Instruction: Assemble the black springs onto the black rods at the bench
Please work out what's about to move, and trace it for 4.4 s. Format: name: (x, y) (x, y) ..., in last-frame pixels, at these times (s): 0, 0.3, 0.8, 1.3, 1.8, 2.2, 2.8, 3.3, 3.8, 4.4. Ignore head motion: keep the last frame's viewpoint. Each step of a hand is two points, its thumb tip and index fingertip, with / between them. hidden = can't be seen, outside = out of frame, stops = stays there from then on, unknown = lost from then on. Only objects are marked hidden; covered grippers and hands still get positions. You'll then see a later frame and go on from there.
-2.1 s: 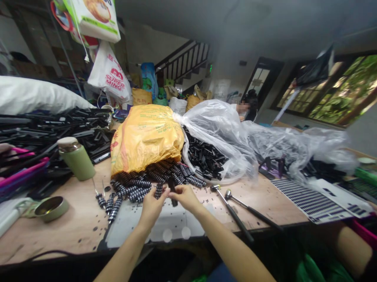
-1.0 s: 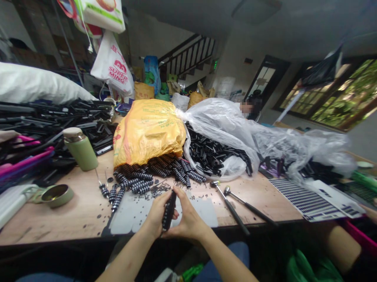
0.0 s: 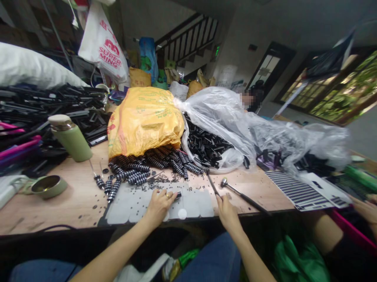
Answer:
black plastic rod: (174, 197) (174, 198) (177, 208) (180, 220) hidden hidden hidden hidden hidden hidden
small hammer with black grip: (217, 195) (197, 210) (160, 221) (207, 197) (218, 197) (218, 197) (218, 197) (218, 197) (218, 197) (215, 204)
black ribbed spring strip: hidden hidden hidden hidden hidden (146, 184) (162, 198) (166, 201) (171, 203) (179, 200)
black plastic rod: hidden hidden hidden hidden hidden (195, 160) (175, 191) (170, 200) (174, 202) (182, 198)
left hand: (167, 199)/(178, 193) (168, 200)/(177, 193) (182, 219)/(179, 195) (183, 226)/(184, 210) (138, 161)/(131, 163) (154, 169)/(154, 167) (173, 183)/(172, 186) (170, 183)/(173, 186) (178, 190)/(181, 188) (174, 202)/(183, 196)
right hand: (218, 198)/(218, 203) (202, 217)/(200, 225) (178, 229)/(176, 232) (214, 202)/(216, 207) (203, 159)/(204, 159) (196, 163)/(193, 160) (172, 208)/(179, 174) (167, 222)/(174, 180) (169, 217)/(179, 184) (214, 204)/(212, 211)

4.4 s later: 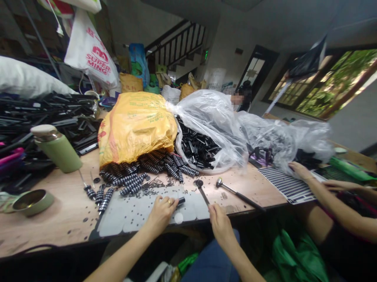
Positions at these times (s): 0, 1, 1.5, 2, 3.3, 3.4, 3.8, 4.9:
small hammer with black grip: (209, 205) (179, 216) hidden hidden (212, 201) stops
black plastic rod: (177, 202) (165, 208) hidden hidden hidden hidden hidden hidden
black ribbed spring strip: hidden hidden hidden (151, 198) (149, 201) (149, 199) (156, 205) (155, 214)
black plastic rod: hidden hidden hidden (175, 180) (186, 205) (187, 205) (189, 204) (160, 212)
left hand: (170, 207)/(178, 200) (180, 213)/(183, 201) (127, 189)/(124, 191) (152, 196)/(153, 195) (142, 206)/(142, 199) (142, 203)/(144, 199) (153, 211)/(148, 210) (161, 191)/(165, 195)
right hand: (210, 206)/(208, 212) (186, 218)/(186, 226) (199, 169)/(199, 169) (182, 169)/(182, 171) (182, 218)/(187, 191) (183, 219)/(189, 192) (185, 218)/(190, 192) (155, 238)/(161, 189)

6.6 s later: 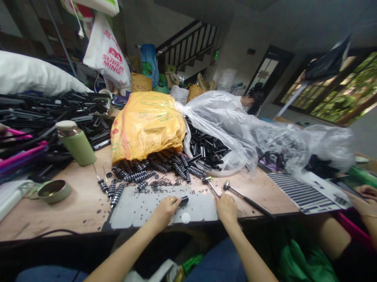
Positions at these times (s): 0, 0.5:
small hammer with black grip: (220, 199) (207, 211)
left hand: (173, 206)/(183, 200) (182, 214)/(186, 201)
right hand: (219, 198)/(220, 200) (208, 216)/(206, 227)

